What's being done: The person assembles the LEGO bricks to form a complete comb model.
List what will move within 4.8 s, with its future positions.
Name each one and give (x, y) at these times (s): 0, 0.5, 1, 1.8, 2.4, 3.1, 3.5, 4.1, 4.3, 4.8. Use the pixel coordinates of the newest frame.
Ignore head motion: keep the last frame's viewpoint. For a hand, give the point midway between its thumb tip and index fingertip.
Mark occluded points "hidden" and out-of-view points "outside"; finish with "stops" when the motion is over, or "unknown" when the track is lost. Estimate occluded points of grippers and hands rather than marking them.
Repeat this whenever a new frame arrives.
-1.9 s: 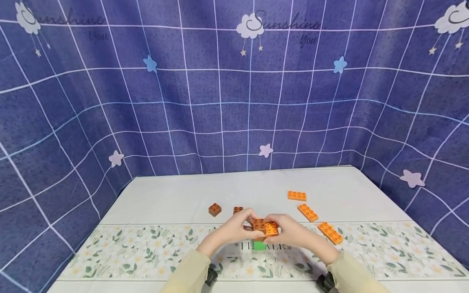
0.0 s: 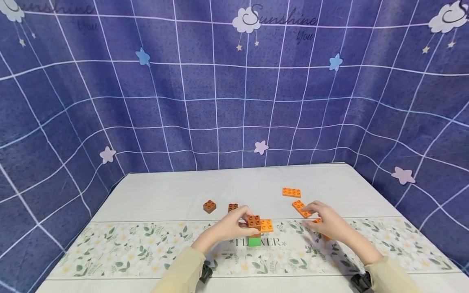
orange 2x4 LEGO plate: (318, 222) (318, 222) (323, 229) (321, 228) (319, 224) (309, 215) (297, 211) (284, 208) (281, 208) (276, 209)
right hand: (298, 217) (307, 219) (315, 225) (317, 230) (314, 226) (303, 216) (292, 212) (277, 208) (274, 208) (268, 209)

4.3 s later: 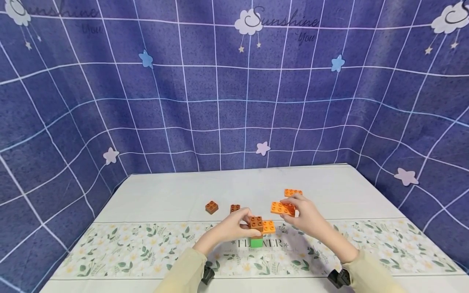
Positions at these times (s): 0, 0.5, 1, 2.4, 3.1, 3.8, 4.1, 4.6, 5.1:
orange 2x4 LEGO plate: (283, 209) (278, 210) (271, 211) (263, 219) stops
right hand: (276, 209) (270, 210) (263, 211) (255, 218) (256, 220) (256, 221) (255, 222) stops

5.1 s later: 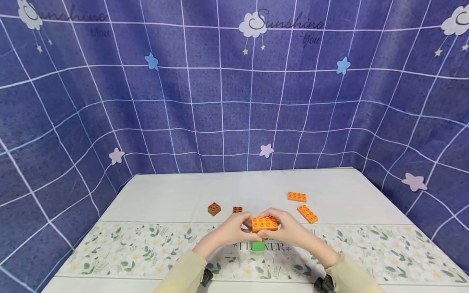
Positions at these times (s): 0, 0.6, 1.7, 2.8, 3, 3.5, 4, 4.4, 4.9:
left hand: (254, 234) (252, 232) (241, 204) (238, 211) (237, 212) (236, 213) (236, 213) (238, 209) (240, 211)

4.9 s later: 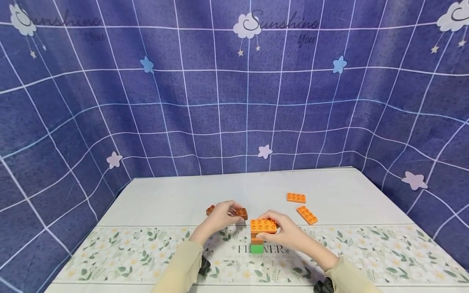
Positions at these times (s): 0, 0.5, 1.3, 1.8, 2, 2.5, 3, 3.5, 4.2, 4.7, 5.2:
brown 2x2 LEGO brick: (241, 213) (244, 209) (251, 207) (254, 213) (256, 217) stops
left hand: (238, 213) (241, 209) (248, 206) (252, 213) (253, 216) (254, 220) stops

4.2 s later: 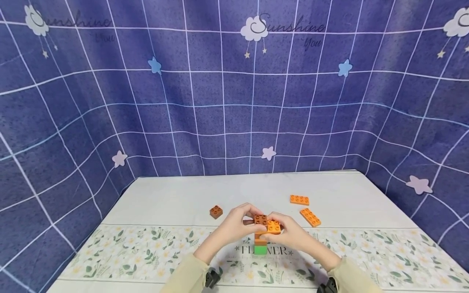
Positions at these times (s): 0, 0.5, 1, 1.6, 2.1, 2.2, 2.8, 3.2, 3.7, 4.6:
right hand: (257, 231) (257, 232) (257, 230) (267, 231) (280, 226) (282, 223) (296, 213) (301, 211) (303, 215) (304, 219)

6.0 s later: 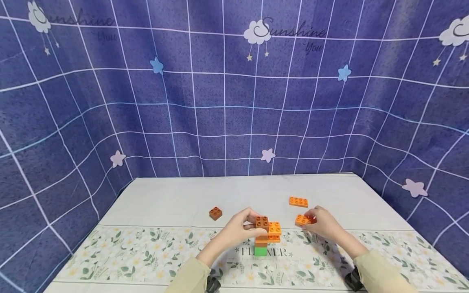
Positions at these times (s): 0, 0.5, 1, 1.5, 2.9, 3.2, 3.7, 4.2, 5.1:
orange 2x4 LEGO plate: (306, 221) (306, 214) (306, 210) (302, 209) (283, 208) (277, 211) (271, 216) (270, 219) (270, 220)
right hand: (299, 222) (298, 214) (298, 210) (295, 208) (274, 207) (268, 210) (261, 215) (260, 218) (260, 222)

